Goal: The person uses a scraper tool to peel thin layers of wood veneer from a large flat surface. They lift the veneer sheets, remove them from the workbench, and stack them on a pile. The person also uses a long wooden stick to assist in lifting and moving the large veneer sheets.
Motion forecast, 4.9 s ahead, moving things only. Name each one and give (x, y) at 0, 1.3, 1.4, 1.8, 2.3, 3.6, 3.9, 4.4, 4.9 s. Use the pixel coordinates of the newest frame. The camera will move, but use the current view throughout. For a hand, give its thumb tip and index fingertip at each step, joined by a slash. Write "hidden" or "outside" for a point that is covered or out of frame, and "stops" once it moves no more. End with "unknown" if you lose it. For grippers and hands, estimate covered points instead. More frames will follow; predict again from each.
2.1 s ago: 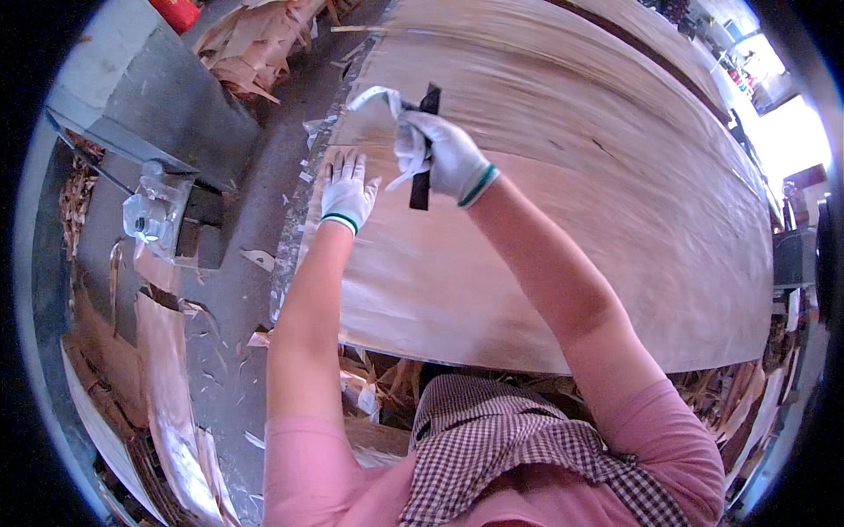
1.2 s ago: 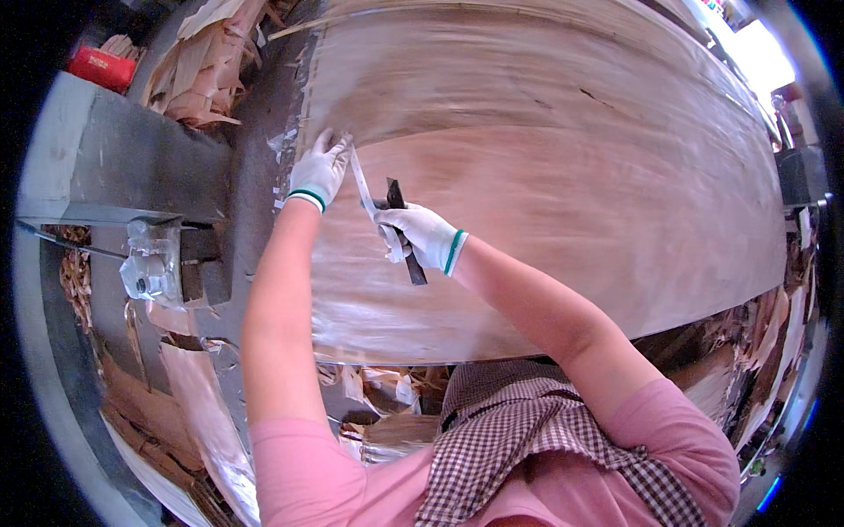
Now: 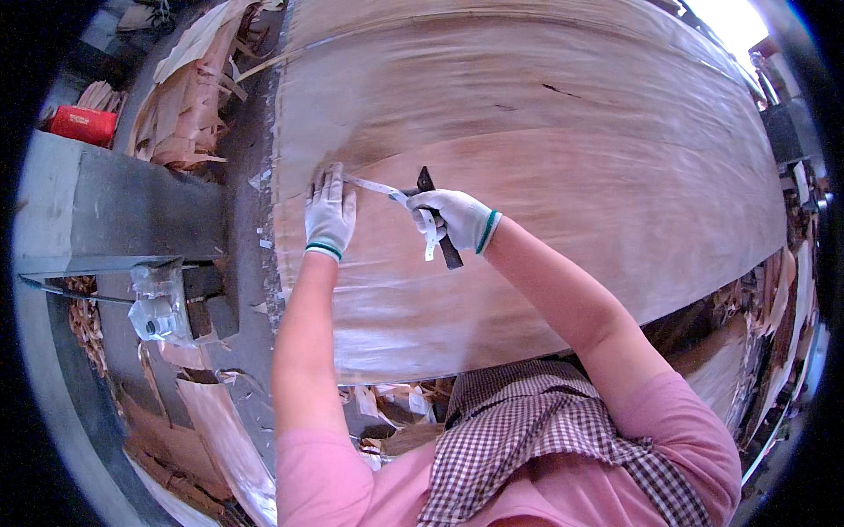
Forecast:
black scraper knife: (437, 217) (561, 201) (559, 199) (605, 182) (688, 180) (765, 196) (755, 180) (768, 183) (760, 173)
white tape strip: (396, 196) (547, 162) (542, 165) (592, 175) (685, 157) (763, 213) (752, 166) (765, 179) (760, 178)
left hand: (352, 194)/(339, 165) (518, 155)/(512, 103) (516, 153)/(522, 112) (511, 150)/(516, 126) (650, 170)/(652, 131) (739, 187)/(738, 166) (743, 175)/(744, 152) (741, 174)/(738, 162) (759, 179)/(758, 167)
right hand: (410, 204)/(416, 208) (554, 173)/(548, 171) (551, 172)/(546, 172) (586, 164)/(588, 168) (684, 159)/(684, 163) (763, 186)/(760, 188) (752, 166)/(750, 169) (765, 176)/(763, 178) (761, 177)/(758, 177)

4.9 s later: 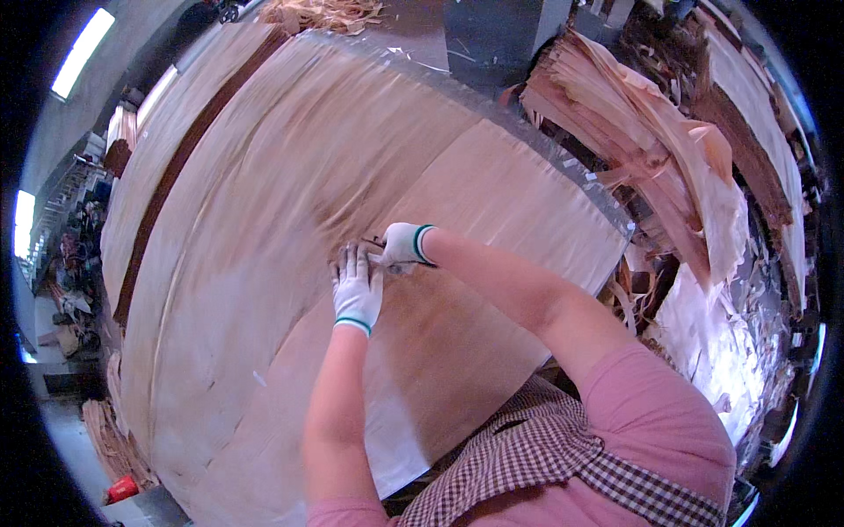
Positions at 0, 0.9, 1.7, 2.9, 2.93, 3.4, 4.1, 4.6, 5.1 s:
black scraper knife: (380, 246) (478, 106) hidden (234, 398) (235, 395) (240, 396) outside hidden hidden
white tape strip: (385, 261) (471, 109) hidden hidden hidden (236, 403) hidden hidden hidden
left hand: (379, 271)/(363, 244) (503, 181)/(494, 153) (500, 154)/(490, 144) (246, 414)/(227, 404) (248, 413)/(230, 401) outside outside unknown
right hand: (383, 259)/(390, 253) (466, 92)/(465, 101) (512, 124)/(525, 124) (228, 410)/(240, 398) (230, 407)/(243, 392) (243, 403)/(248, 400) outside unknown

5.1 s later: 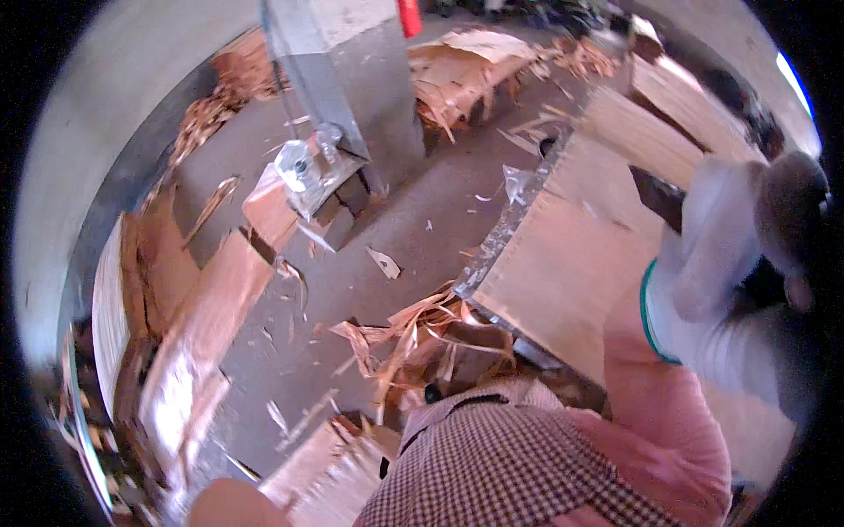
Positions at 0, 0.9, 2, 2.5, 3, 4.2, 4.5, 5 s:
black scraper knife: (662, 198) (483, 169) (551, 133) (562, 129) (594, 146) (543, 116) (496, 76) (471, 49)
large veneer sheet: (593, 237) (593, 237) (593, 237) (679, 218) (696, 175) (586, 81) stops
long bamboo stick: (668, 186) (668, 186) (668, 186) (663, 97) (669, 114) (631, 121) stops
small veneer piece: hidden (498, 47) (498, 47) (498, 47) (498, 47) (498, 47) (498, 47) (475, 47)
left hand: outside (361, 191)/(364, 193) (563, 91)/(566, 97) (609, 99)/(605, 100) (640, 90)/(636, 91) (624, 105)/(625, 110) (546, 77)/(541, 79) (558, 101)/(556, 106)
right hand: (730, 360)/(746, 283) (475, 162)/(472, 170) (564, 129)/(558, 134) (567, 127)/(564, 127) (593, 141)/(591, 149) (547, 114)/(544, 120) (501, 75)/(497, 79) (475, 52)/(466, 46)

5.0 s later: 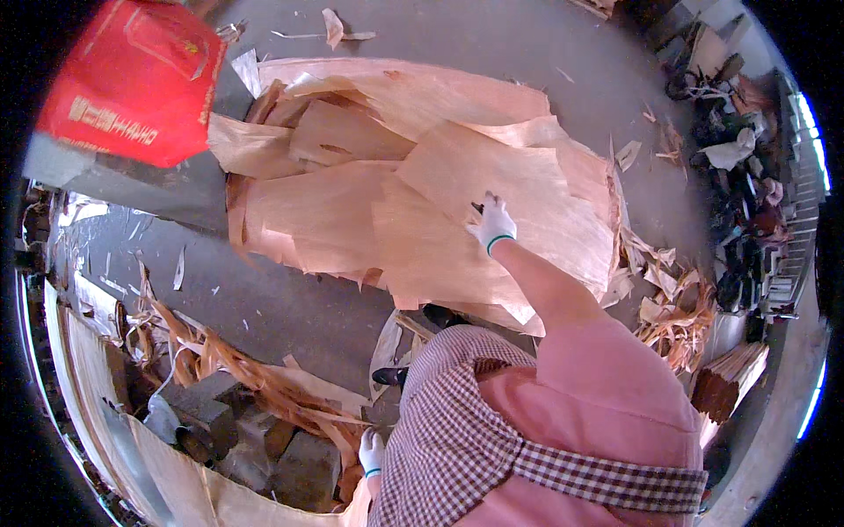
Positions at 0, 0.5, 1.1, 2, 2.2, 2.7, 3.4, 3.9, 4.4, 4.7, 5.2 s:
black scraper knife: (479, 209) (470, 223) (416, 425) (501, 268) (419, 317) (332, 277) outside outside outside outside (228, 508)
small veneer piece: (508, 211) (552, 229) outside (603, 512) outside outside outside outside outside outside outside
left hand: (374, 432)/(372, 426) (401, 439)/(395, 430) (426, 430)/(389, 409) (441, 429)/(427, 416) (437, 471)/(430, 464) outside outside unknown
right hand: (470, 225)/(489, 194) (469, 228)/(471, 220) (418, 432)/(401, 419) (528, 146)/(500, 150) (355, 240)/(333, 250) (304, 263)/(294, 263) outside outside outside outside (235, 513)/(232, 507)

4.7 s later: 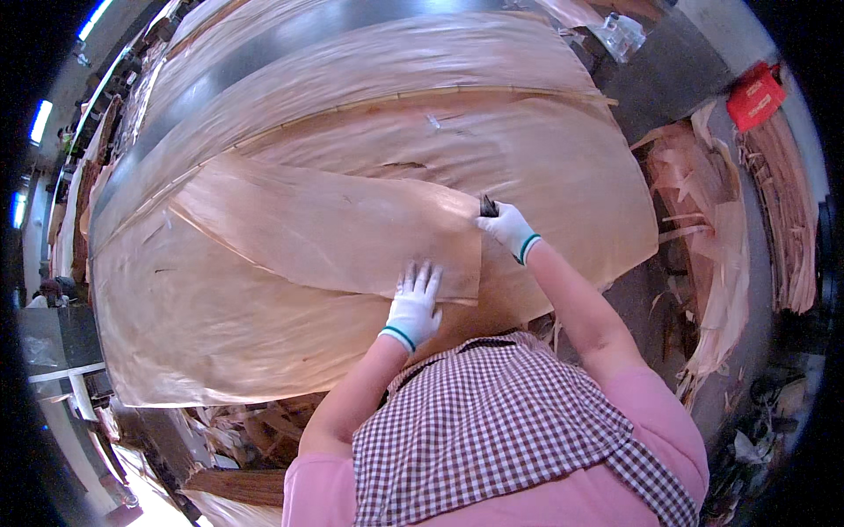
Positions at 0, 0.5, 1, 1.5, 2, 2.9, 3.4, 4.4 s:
black scraper knife: (489, 208) (511, 113) (372, 177) (430, 197) (413, 117) (475, 114) (507, 261) (483, 414)
small veneer piece: (343, 231) (394, 183) (374, 195) (381, 199) (378, 201) (398, 189) (350, 222) (369, 264)
left hand: (436, 307)/(436, 269) (392, 209)/(374, 188) (353, 190)/(328, 177) (381, 186)/(364, 164) (398, 189)/(383, 165) (400, 185)/(391, 164) (405, 227)/(411, 203) (276, 262)/(269, 256)
right hand: (471, 219)/(475, 218) (503, 123)/(508, 121) (383, 183)/(388, 183) (448, 203)/(451, 199) (420, 120)/(423, 115) (482, 120)/(483, 115) (506, 263)/(493, 248) (475, 414)/(477, 405)

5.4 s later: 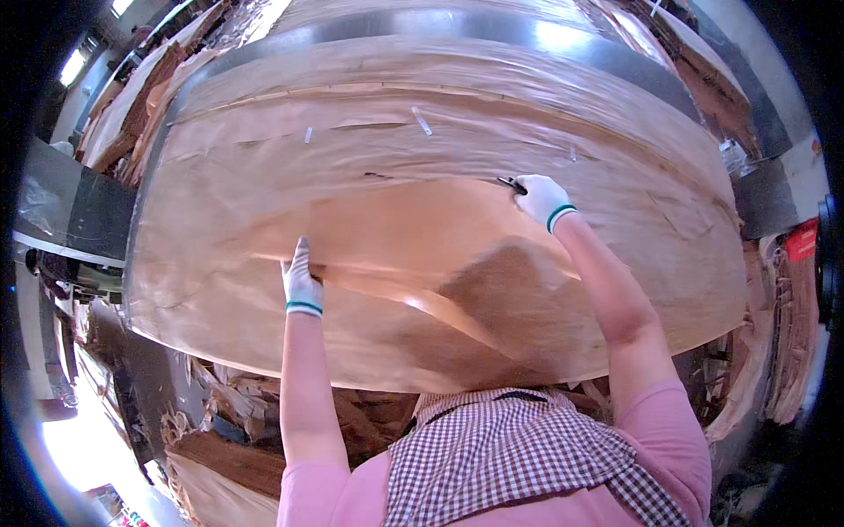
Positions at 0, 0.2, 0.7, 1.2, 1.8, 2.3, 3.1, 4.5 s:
black scraper knife: (514, 184) (518, 169) (465, 151) (365, 162) (552, 182) (385, 156) (488, 261) (734, 254)
small veneer piece: (409, 231) (426, 205) (414, 182) (423, 186) (433, 189) (409, 192) (443, 229) hidden
left hand: (307, 243)/(297, 233) (325, 204)/(304, 196) (349, 185)/(331, 164) (362, 186)/(344, 166) (406, 195)/(399, 170) (412, 197)/(409, 177) (401, 194)/(399, 177) (525, 301)/(526, 296)
right hand: (520, 196)/(519, 192) (523, 177)/(523, 176) (474, 166)/(473, 162) (380, 172)/(384, 173) (556, 181)/(552, 180) (399, 160)/(407, 158) (487, 264)/(485, 256) (728, 241)/(717, 234)

